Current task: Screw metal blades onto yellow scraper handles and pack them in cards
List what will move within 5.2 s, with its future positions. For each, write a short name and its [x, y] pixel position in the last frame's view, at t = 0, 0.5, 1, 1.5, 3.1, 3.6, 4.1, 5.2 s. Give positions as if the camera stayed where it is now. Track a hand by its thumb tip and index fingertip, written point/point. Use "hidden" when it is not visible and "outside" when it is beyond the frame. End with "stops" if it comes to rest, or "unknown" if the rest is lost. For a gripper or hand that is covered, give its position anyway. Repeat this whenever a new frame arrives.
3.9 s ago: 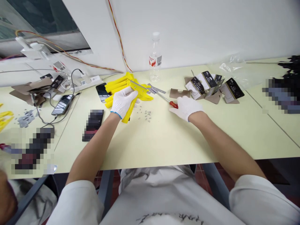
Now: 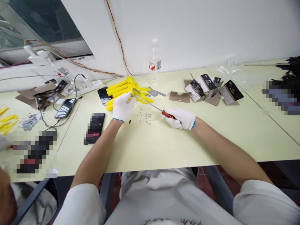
right hand: [160, 107]/[161, 117] [162, 109]/[168, 117] [157, 116]/[167, 118] [161, 109]/[165, 118] [162, 112]/[169, 114] [161, 115]/[167, 113] [162, 110]/[165, 116] [161, 114]/[166, 113]

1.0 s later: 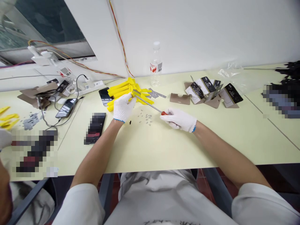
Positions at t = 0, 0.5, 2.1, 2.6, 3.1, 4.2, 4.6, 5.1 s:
right hand: [158, 117]/[167, 119] [161, 110]/[165, 119] [163, 113]/[169, 115] [161, 116]/[167, 115] [162, 112]/[165, 118] [162, 115]/[167, 115] [162, 112]/[166, 117] [162, 116]/[166, 113]

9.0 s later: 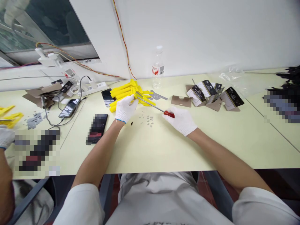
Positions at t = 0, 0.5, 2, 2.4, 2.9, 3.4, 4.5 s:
right hand: [165, 115]/[167, 117] [162, 116]/[167, 122] [160, 115]/[163, 124] [159, 115]/[163, 123] [161, 115]/[163, 123] [161, 115]/[164, 123] [169, 111]/[170, 117]

